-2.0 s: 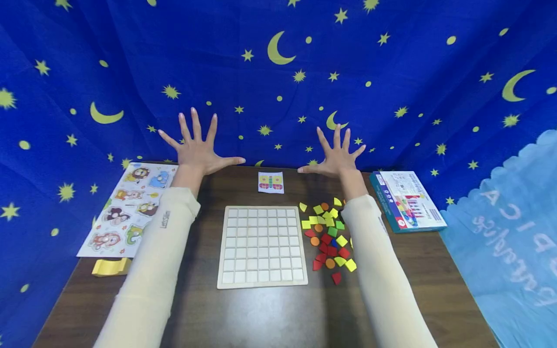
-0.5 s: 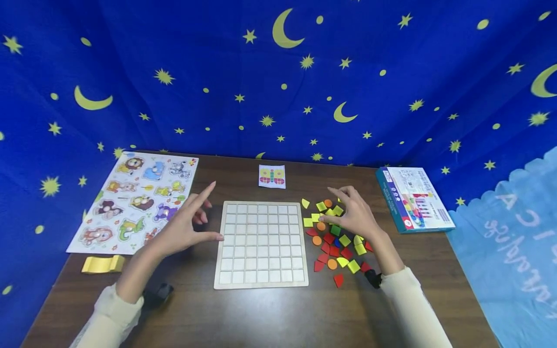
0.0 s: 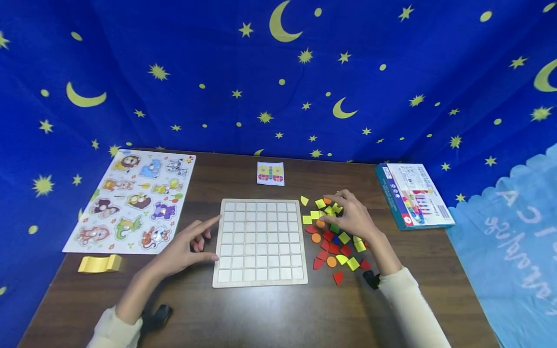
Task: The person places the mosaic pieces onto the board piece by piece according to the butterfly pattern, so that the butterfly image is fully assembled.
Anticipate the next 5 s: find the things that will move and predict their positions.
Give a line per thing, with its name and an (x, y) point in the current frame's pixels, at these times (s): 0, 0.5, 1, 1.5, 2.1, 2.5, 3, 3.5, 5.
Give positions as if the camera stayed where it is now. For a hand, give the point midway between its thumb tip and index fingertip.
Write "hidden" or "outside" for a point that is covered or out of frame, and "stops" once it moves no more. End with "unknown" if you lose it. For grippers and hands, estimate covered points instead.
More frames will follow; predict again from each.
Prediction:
yellow rounded mosaic tile: (304, 200) (304, 200) (304, 200) (304, 201) (306, 202) (303, 200) (280, 202) (253, 208) (228, 217)
left hand: (217, 236) (218, 249) stops
right hand: (320, 209) (312, 203) (304, 200) (303, 201) (307, 204) (304, 202) (281, 204) (255, 209) (229, 217)

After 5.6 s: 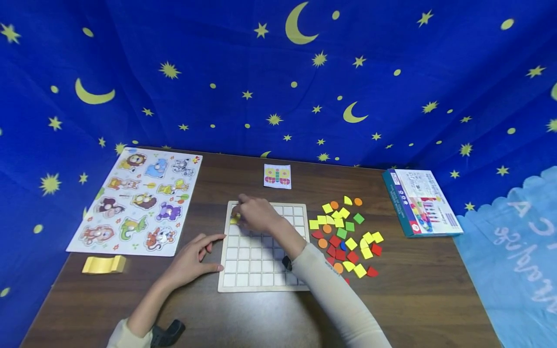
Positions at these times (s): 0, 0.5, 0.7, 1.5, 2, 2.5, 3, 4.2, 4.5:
yellow square mosaic tile: (313, 224) (313, 224) (313, 224) (313, 224) (313, 224) (314, 224) (305, 221) (252, 218) (245, 219)
right hand: (233, 220) (235, 220) (247, 217) (304, 223) (311, 225) (312, 226) (302, 224) (251, 220) (245, 220)

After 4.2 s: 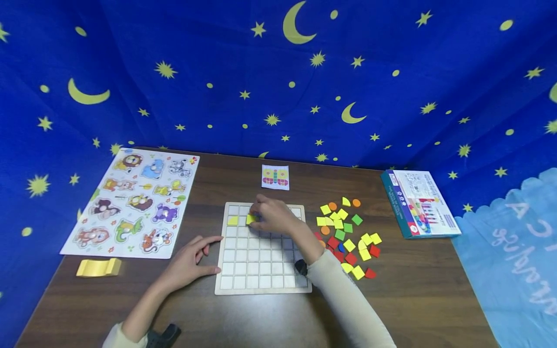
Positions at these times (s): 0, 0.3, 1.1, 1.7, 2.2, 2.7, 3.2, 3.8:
right hand: (249, 221) (242, 221) (247, 220) (283, 215) (318, 214) (327, 220) stops

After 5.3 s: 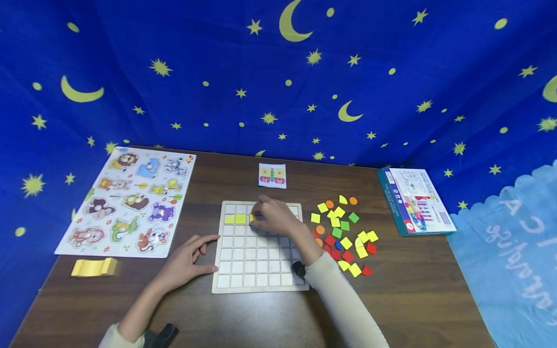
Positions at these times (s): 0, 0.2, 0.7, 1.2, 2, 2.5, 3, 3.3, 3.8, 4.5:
orange round mosaic tile: (330, 204) (330, 204) (330, 204) (330, 204) (330, 204) (330, 204) (330, 205) (322, 205) (294, 210) (265, 218)
right hand: (250, 220) (248, 220) (248, 222) (261, 216) (325, 204) (328, 205) (329, 207) (321, 207) (294, 212) (264, 219)

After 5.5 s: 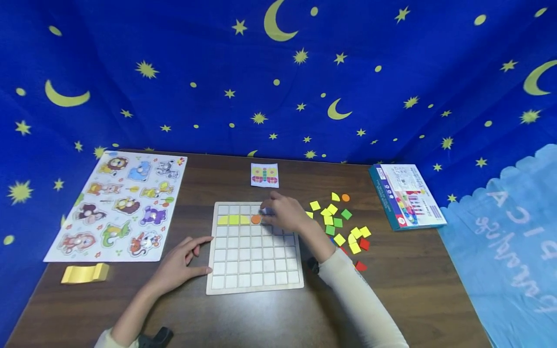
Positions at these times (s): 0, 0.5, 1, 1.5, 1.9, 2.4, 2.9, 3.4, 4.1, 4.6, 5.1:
yellow rounded mosaic tile: (326, 212) (326, 212) (326, 212) (326, 212) (326, 212) (326, 212) (326, 212) (324, 212) (322, 211) (294, 212) (269, 218)
right hand: (259, 216) (296, 203) (310, 207) (318, 210) (327, 214) (325, 212) (327, 214) (325, 213) (322, 215) (295, 214) (271, 218)

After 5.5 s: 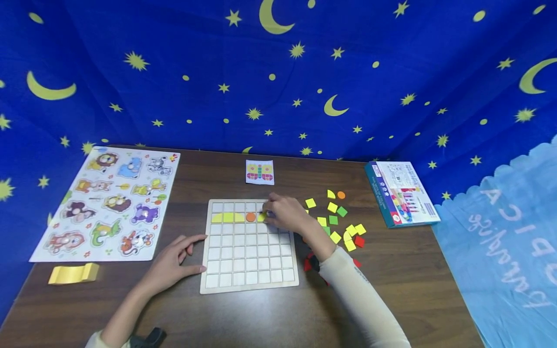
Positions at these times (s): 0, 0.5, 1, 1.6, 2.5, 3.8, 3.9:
yellow square mosaic tile: (310, 203) (310, 203) (310, 203) (312, 204) (275, 215) stops
right hand: (261, 218) (269, 216) (302, 204) (310, 206) (273, 216) (312, 205) (317, 203)

